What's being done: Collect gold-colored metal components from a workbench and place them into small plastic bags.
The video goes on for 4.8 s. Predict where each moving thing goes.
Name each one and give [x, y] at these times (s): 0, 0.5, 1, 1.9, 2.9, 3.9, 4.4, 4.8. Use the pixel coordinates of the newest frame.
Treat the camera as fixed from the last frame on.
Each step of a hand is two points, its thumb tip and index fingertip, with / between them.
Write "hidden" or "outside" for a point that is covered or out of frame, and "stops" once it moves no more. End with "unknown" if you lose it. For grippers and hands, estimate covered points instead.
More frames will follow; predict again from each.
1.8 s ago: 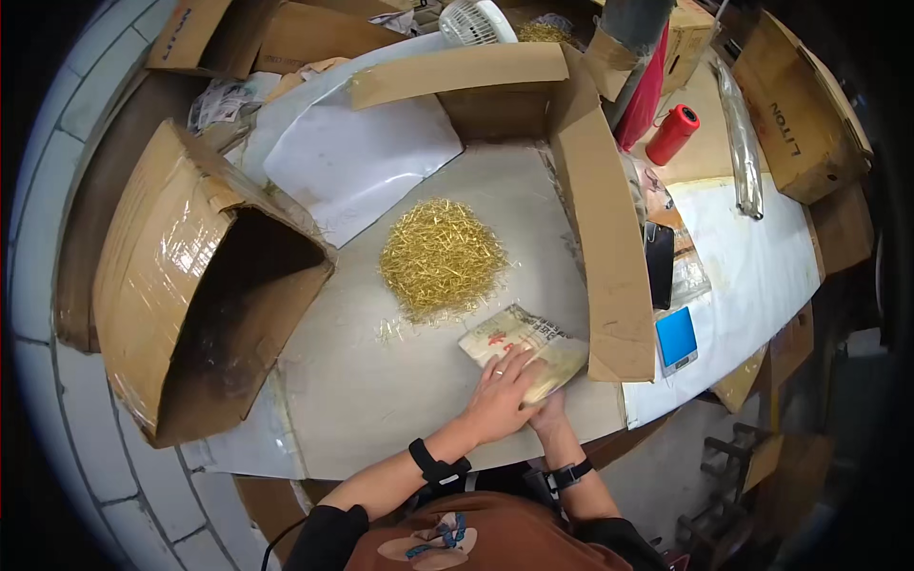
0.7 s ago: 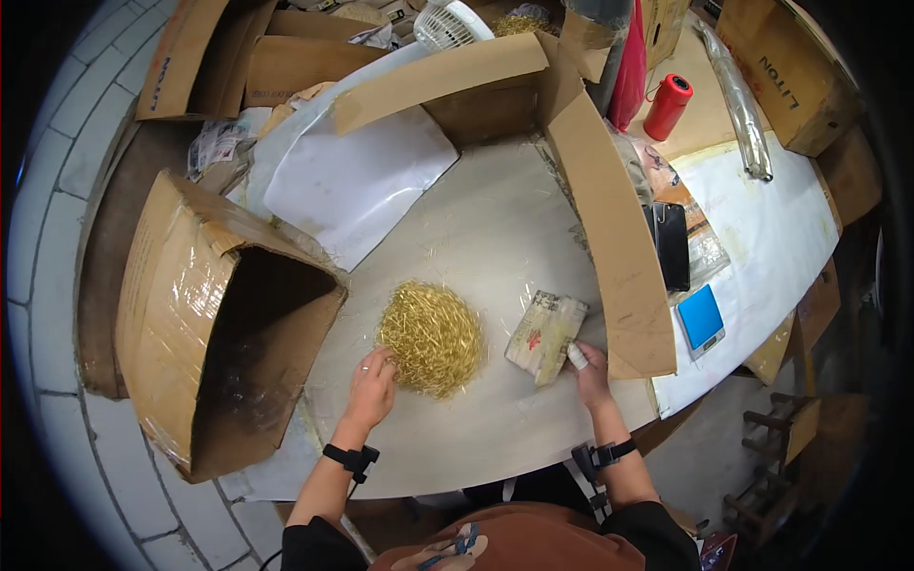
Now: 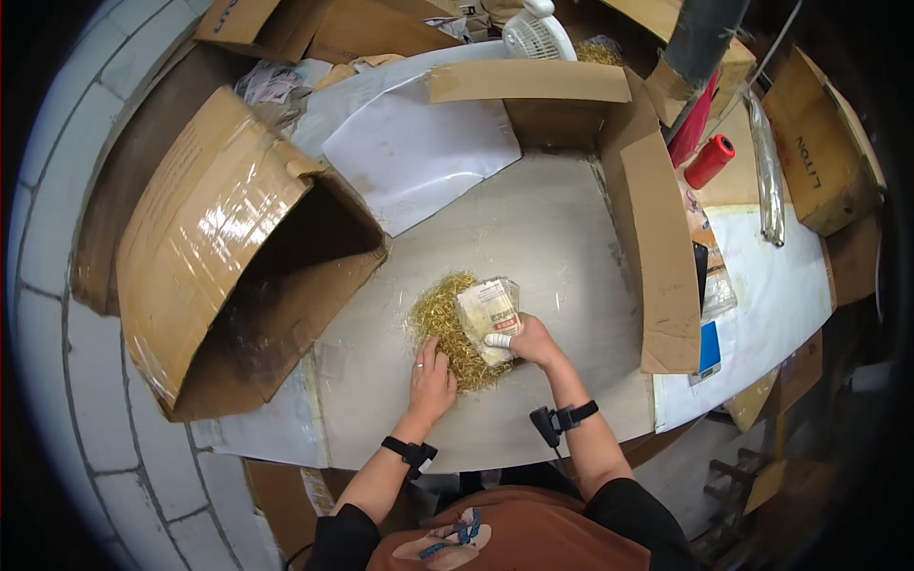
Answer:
paper-wrapped magnet block: [488, 318] [525, 273] [526, 238] [420, 300] hidden [461, 293] [541, 284] [552, 294]
pile of gold metal pins: [450, 325] [466, 315] [470, 280] [366, 319] [529, 245] [413, 293] [499, 286] [507, 306]
left hand: [449, 374]/[445, 361] [369, 439]/[365, 424] outside [389, 552]/[388, 552] [359, 512]/[358, 511] [347, 437]/[346, 435] [363, 444]/[363, 442] [375, 497]/[375, 496]
right hand: [487, 338]/[497, 323] [513, 294]/[513, 282] [506, 262]/[504, 248] [406, 309]/[401, 303] [556, 273]/[543, 265] [460, 297]/[447, 293] [532, 293]/[516, 287] [562, 307]/[544, 301]

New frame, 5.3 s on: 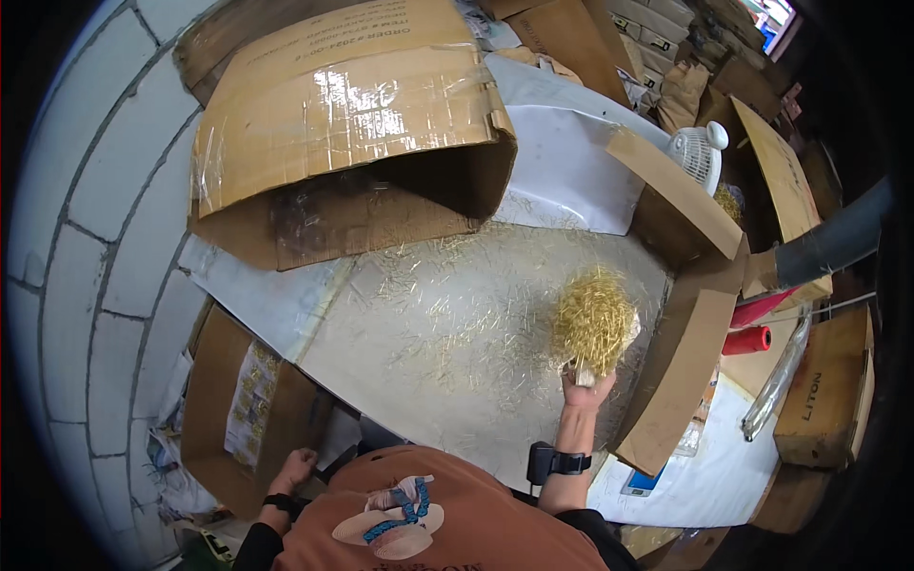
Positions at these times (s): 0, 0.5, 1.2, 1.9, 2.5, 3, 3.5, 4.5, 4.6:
paper-wrapped magnet block: [617, 337] [478, 274] [494, 267] [561, 279] [547, 269] [502, 260] [608, 278] [630, 305] [625, 302]
pile of gold metal pins: [593, 318] [437, 261] [457, 254] [515, 270] [506, 256] [460, 249] [566, 272] [386, 329] [386, 329]
left hand: [314, 458]/[317, 457] [301, 468]/[301, 465] [316, 462]/[316, 462] [325, 459]/[325, 462] [325, 455]/[325, 458] [308, 468]/[309, 469] [322, 457]/[324, 458] [342, 359]/[316, 343] [360, 359]/[336, 341]
right hand: [605, 347]/[594, 329] [468, 280]/[454, 270] [483, 274]/[470, 263] [545, 287]/[532, 278] [530, 279]/[517, 268] [490, 264]/[477, 257] [593, 288]/[586, 276] [578, 329]/[588, 307] [570, 327]/[581, 305]

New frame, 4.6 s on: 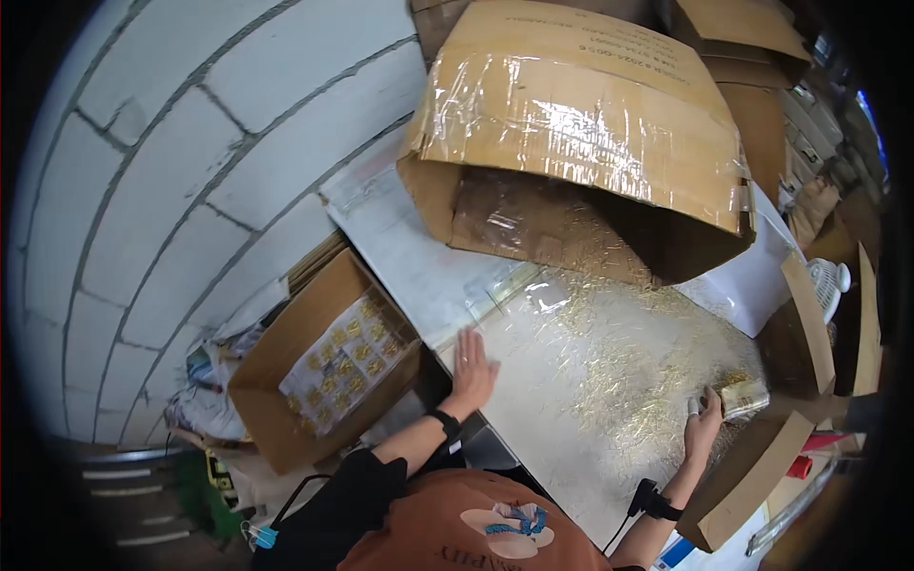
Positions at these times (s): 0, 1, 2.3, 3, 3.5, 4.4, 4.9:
large taped cardboard box: [578, 147] [546, 181] [575, 175] stops
left hand: [495, 364]/[477, 337] [371, 315]/[394, 302] [404, 366]/[412, 367] [360, 467]/[360, 455] [386, 487]/[355, 462] [383, 472]/[367, 451] [387, 480]/[360, 458]
right hand: [697, 404]/[712, 388] [707, 349]/[731, 344] [564, 442]/[567, 421] [452, 499]/[447, 492] [444, 447]/[446, 446] [452, 416]/[453, 417] [414, 438]/[417, 433]

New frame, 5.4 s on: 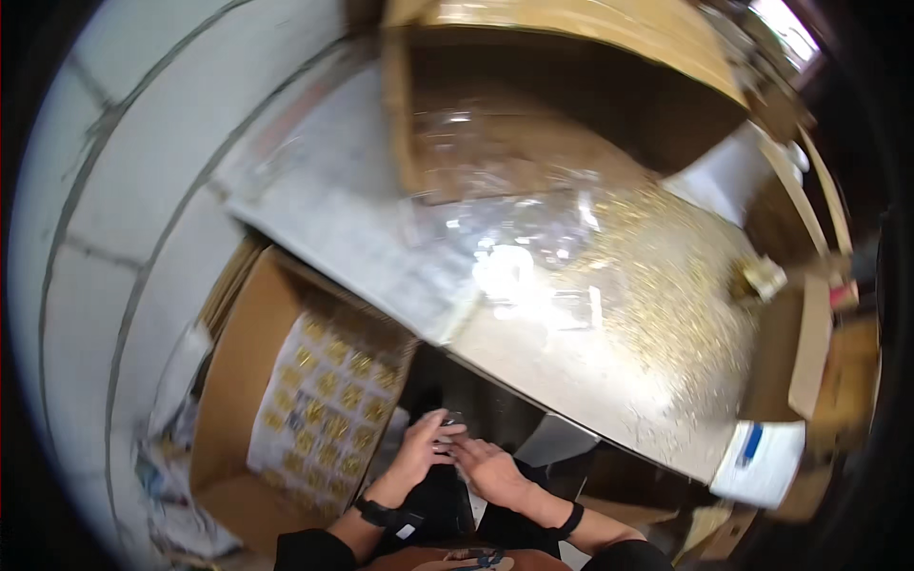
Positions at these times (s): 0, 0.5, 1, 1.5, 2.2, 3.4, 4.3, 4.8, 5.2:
small clear plastic tray: [451, 428] [487, 437] [472, 449] [507, 447] [504, 448] [504, 455] [491, 460] [440, 441] [458, 432]
left hand: [435, 417]/[449, 413] [479, 418]/[490, 411] [467, 428]/[478, 434] [509, 415]/[516, 423] [503, 415]/[514, 427] [506, 426]/[517, 437] [492, 440]/[500, 445] [441, 437]/[445, 426] [454, 412]/[464, 420]
right hand: [468, 471]/[455, 448] [490, 475]/[488, 461] [662, 412]/[694, 414] [640, 368]/[664, 355] [584, 458]/[590, 440] [553, 484]/[552, 470] [638, 472]/[661, 462] [729, 470]/[736, 474] [679, 401]/[703, 398]

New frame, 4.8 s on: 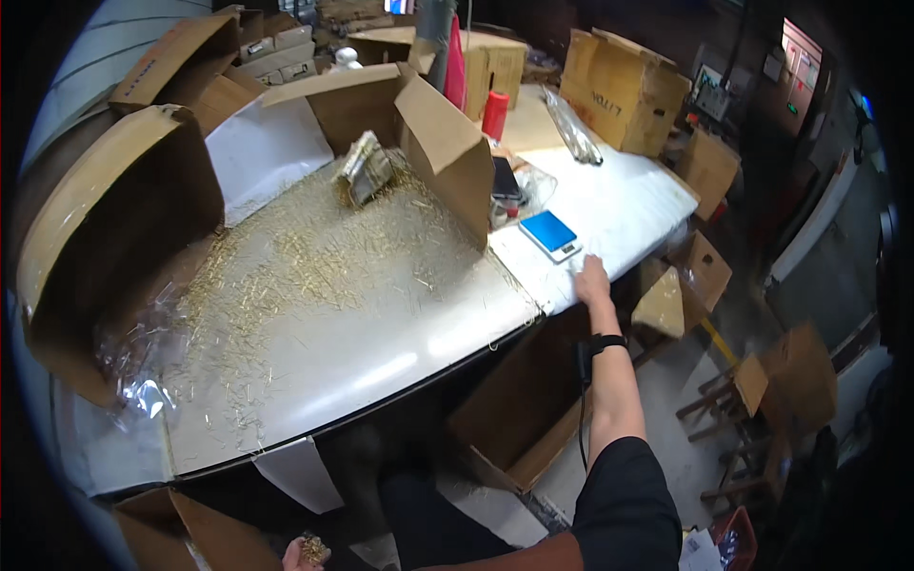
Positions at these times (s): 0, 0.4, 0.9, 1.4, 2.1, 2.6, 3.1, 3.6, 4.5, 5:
small clear plastic tray: [313, 551] [326, 533] [356, 514] [360, 507] [342, 535] [356, 517] [356, 516] [329, 530] [297, 539] [268, 540]
left hand: [303, 548]/[306, 538] [299, 523]/[318, 521] [324, 502]/[343, 497] [328, 492]/[347, 488] [319, 514]/[343, 516] [336, 509]/[344, 504] [324, 496]/[350, 493] [310, 511]/[331, 509] [266, 517]/[292, 512] [233, 531]/[251, 523]
right hand: [570, 268]/[585, 258] [390, 322]/[414, 289] [312, 397]/[320, 360] [313, 472]/[291, 447] [361, 529]/[332, 520] [263, 451]/[243, 430] [379, 502]/[350, 495] [368, 538]/[336, 529] [303, 530]/[280, 520] [279, 528]/[267, 507]

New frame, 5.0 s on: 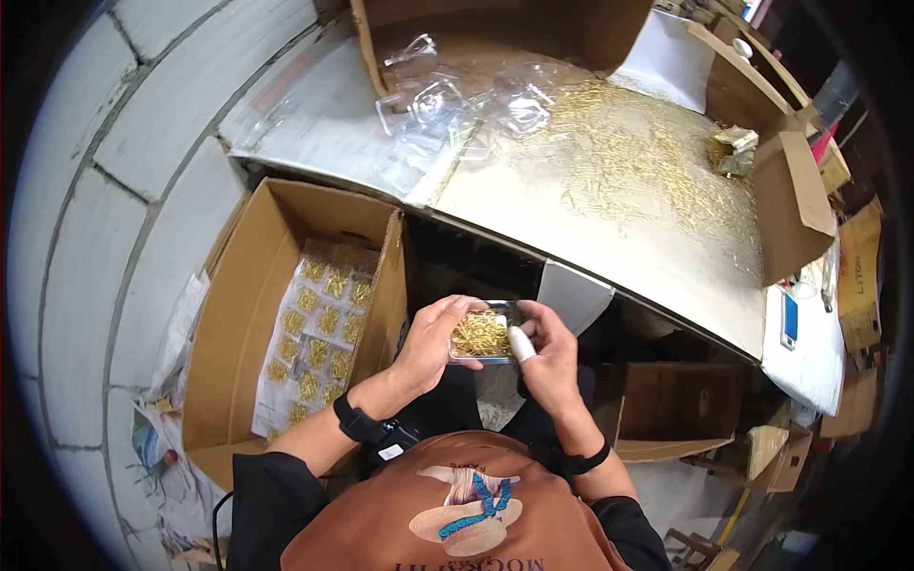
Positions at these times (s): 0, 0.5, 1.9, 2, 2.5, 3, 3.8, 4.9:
small clear plastic tray: [483, 334] [432, 289] hidden hidden [287, 357] [280, 404] [283, 368] hidden
left hand: [464, 301]/[487, 308] [415, 275]/[433, 272] [355, 251]/[375, 249] [350, 246]/[367, 238] [270, 348]/[274, 347] [269, 402]/[270, 403] [292, 384]/[272, 368] [325, 304]/[322, 286]
right hand: [511, 335]/[518, 309] [538, 321]/[556, 297] [612, 318]/[642, 286] [612, 326]/[640, 290] [643, 309]/[669, 286] [639, 313]/[670, 290] [653, 317]/[667, 291] [615, 330]/[623, 301]

